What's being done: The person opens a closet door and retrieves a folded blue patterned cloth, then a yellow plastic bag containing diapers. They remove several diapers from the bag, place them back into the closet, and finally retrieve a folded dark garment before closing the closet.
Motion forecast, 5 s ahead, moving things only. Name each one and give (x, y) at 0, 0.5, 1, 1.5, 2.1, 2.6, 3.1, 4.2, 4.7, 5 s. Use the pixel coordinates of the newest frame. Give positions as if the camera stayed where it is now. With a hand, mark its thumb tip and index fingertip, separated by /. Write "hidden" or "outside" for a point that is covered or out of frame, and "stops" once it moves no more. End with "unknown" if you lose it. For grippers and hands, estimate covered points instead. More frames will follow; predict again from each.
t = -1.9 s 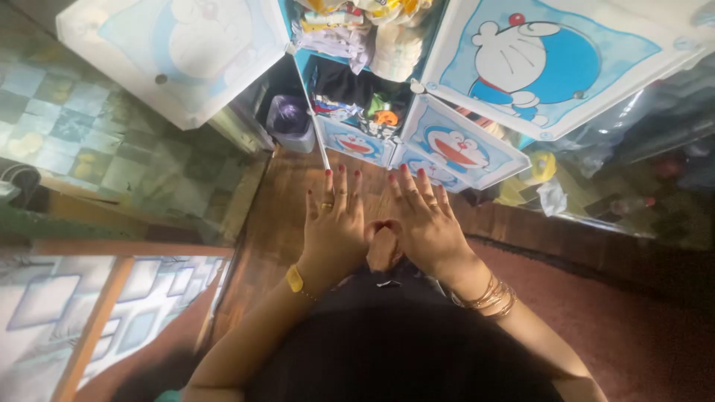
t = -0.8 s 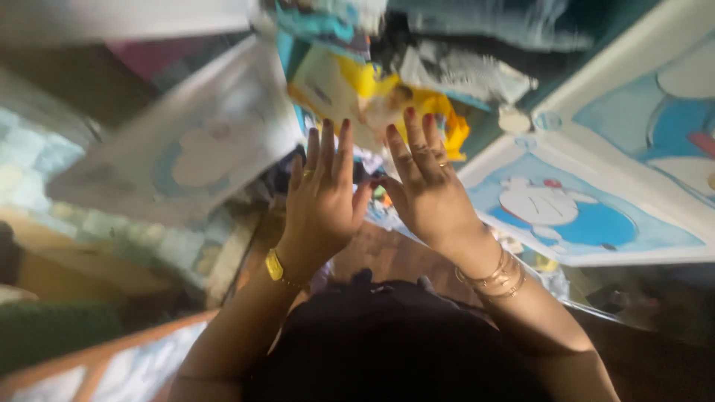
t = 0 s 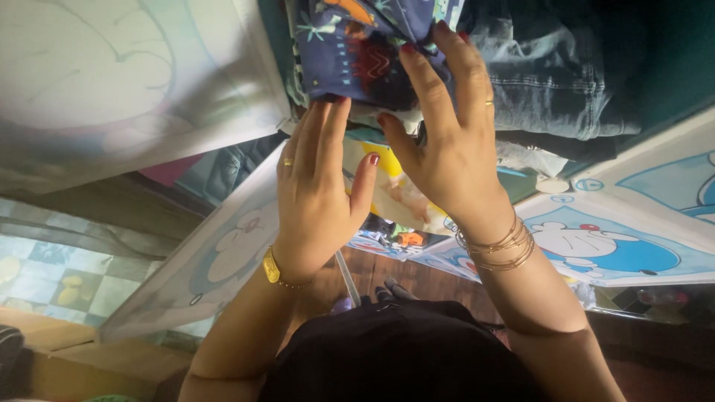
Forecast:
navy dinosaur-print cloth: (369, 47) (365, 41) (426, 50) (477, 72) (525, 168) (541, 246) (589, 308) (692, 401) outside outside
left hand: (370, 153)/(345, 105) (370, 150)/(336, 124) (384, 117)/(358, 64) (378, 128)/(358, 50) (419, 234)/(471, 176) (535, 291)/(533, 259) (558, 342)/(547, 319) (580, 393)/(568, 372) outside outside
right hand: (388, 103)/(407, 54) (387, 86)/(390, 45) (462, 80)/(463, 58) (508, 104)/(513, 93) (565, 245)/(580, 231) (570, 401)/(626, 351) (666, 376)/(654, 344) outside outside outside

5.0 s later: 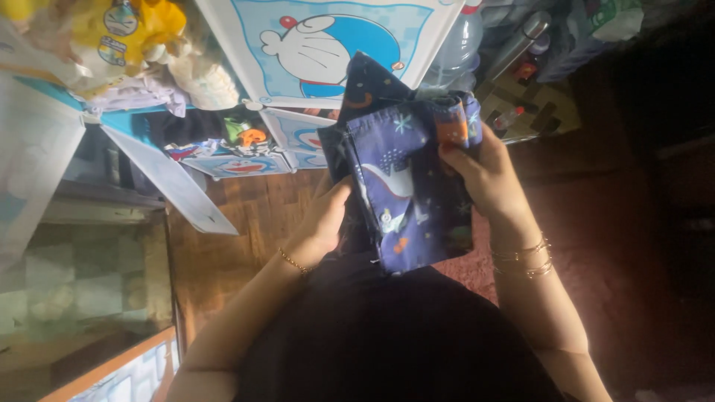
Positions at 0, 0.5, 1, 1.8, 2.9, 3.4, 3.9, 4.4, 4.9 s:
navy dinosaur-print cloth: (402, 173) (416, 127) (369, 116) (215, 130) outside outside outside outside outside
left hand: (370, 167)/(368, 156) (393, 162)/(385, 144) (345, 145)/(347, 150) (162, 140)/(183, 132) outside outside unknown
right hand: (440, 151)/(448, 140) (425, 159)/(410, 131) (336, 160)/(323, 132) (219, 163)/(260, 93) outside outside outside outside outside

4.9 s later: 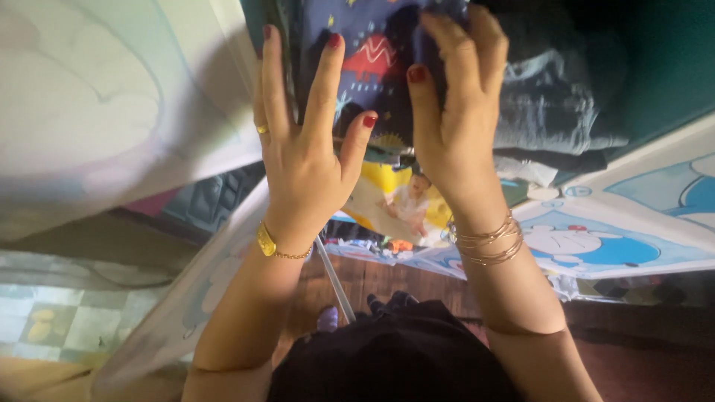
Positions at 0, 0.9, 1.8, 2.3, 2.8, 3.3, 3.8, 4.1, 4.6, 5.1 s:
yellow plastic diaper bag: (397, 203) (397, 203) (394, 207) (416, 268) outside outside (450, 389) (462, 361) (447, 306) (438, 268)
left hand: (368, 109)/(336, 47) (372, 223)/(334, 201) (362, 216)/(348, 205) (375, 270)/(352, 252) (392, 364)/(379, 336) (386, 344)/(364, 333) outside/(429, 325) (440, 352)/(435, 322) (437, 272)/(423, 264) (426, 239)/(419, 229)
right hand: (430, 69)/(429, 19) (402, 240)/(411, 192) (388, 260)/(370, 259) (398, 330)/(387, 333) outside (450, 358)/(441, 343) (449, 303)/(450, 297) (458, 289)/(458, 284) (443, 259)/(441, 254) (449, 240)/(449, 230)

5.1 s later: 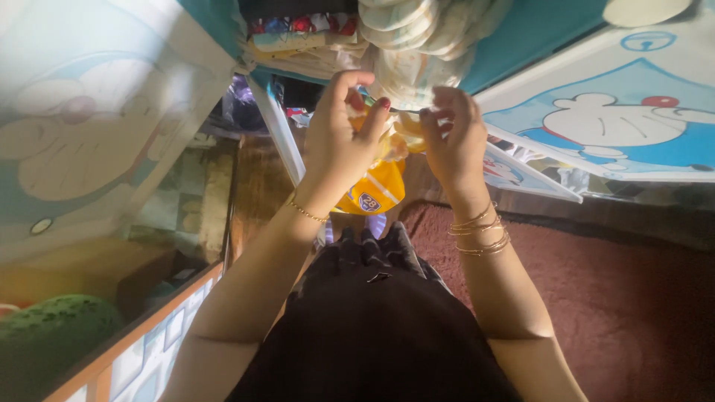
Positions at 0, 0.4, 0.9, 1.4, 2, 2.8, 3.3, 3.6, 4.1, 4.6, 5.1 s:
yellow plastic diaper bag: (378, 162) (380, 151) (381, 144) (368, 136) (364, 144) (357, 152) (370, 170) (369, 186) (321, 185) (315, 160) (320, 149)
stack of white diapers: (408, 28) (408, 28) (411, 30) (408, 26) (401, 19) (408, 45) (412, 78) (410, 96) (351, 103) (353, 86) (349, 80)
left hand: (383, 105)/(372, 86) (394, 76)/(361, 27) (402, 61)/(378, 14) (393, 50)/(380, 4) (384, 70)/(383, 20) (347, 116)/(352, 92) (401, 77)/(388, 75) (390, 112)/(381, 90) (341, 121)/(335, 91) (325, 97)/(339, 80) (327, 88)/(334, 68)
right hand: (429, 112)/(432, 93) (428, 92)/(462, 56) (410, 77)/(443, 38) (402, 70)/(426, 36) (388, 25)/(429, 30) (414, 42)/(448, 32) (409, 114)/(461, 80) (401, 152)/(456, 111) (405, 155)/(425, 110) (406, 44)/(399, 28) (389, 32)/(393, 11)

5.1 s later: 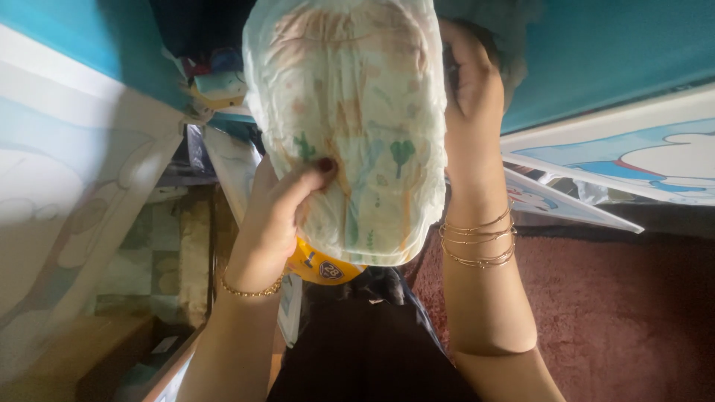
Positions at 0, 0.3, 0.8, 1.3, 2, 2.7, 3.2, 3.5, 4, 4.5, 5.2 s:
yellow plastic diaper bag: (324, 266) (326, 258) (327, 247) (324, 248) (319, 255) (320, 391) outside outside outside outside outside
stack of white diapers: (349, 128) (350, 122) (346, 112) (344, 111) (345, 121) (320, 237) outside outside outside (645, 398) outside
white printed diaper: hidden hidden hidden hidden hidden (655, 137) outside outside outside outside outside
left hand: (326, 166)/(332, 124) (325, 164)/(319, 114) (347, 145)/(319, 100) (343, 138)/(316, 100) (340, 153)/(322, 118) (311, 308)/(337, 293) outside/(397, 400) outside outside outside/(596, 369) outside
right hand: (421, 58)/(423, 24) (408, 38)/(409, 6) (401, 26)/outside (401, 28)/outside (414, 27)/(430, 1) (655, 286)/(700, 326) outside outside outside outside outside

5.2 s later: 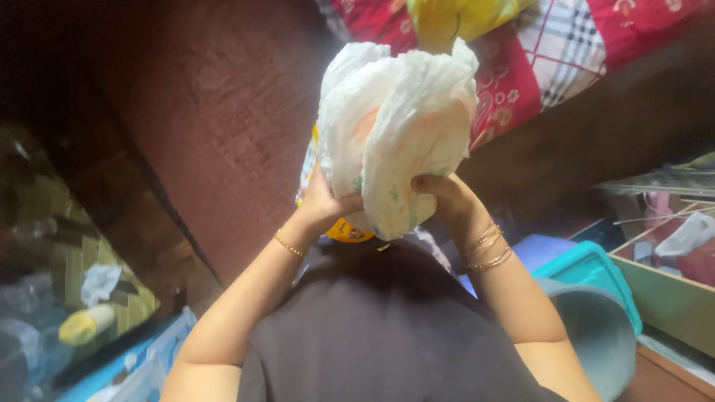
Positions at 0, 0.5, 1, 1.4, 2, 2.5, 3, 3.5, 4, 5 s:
yellow plastic diaper bag: (344, 229) (383, 152) (338, 37) outside outside outside outside outside hidden hidden
stack of white diapers: (385, 134) (422, 40) (459, 19) outside outside outside (464, 50) (521, 93) (498, 129) (431, 233)
white printed diaper: (419, 145) (448, 57) (489, 30) outside outside outside (498, 20) (546, 63) (513, 101) (433, 216)
left hand: (375, 198)/(351, 141) (408, 90)/(376, 48) outside outside (404, 9)/outside (434, 65)/(353, 30) (422, 117)/(399, 108) (508, 127)/(474, 117) (508, 177)/(451, 184) (501, 252)/(417, 283)
right hand: (415, 177)/(396, 147) (445, 81)/(434, 45) (469, 66)/(453, 46) (481, 62)/(473, 40) (455, 24)/(444, 3) (480, 6)/(460, 6) (544, 47)/(526, 51) (565, 86)/(534, 78) (534, 108)/(502, 96) (449, 210)/(418, 179)

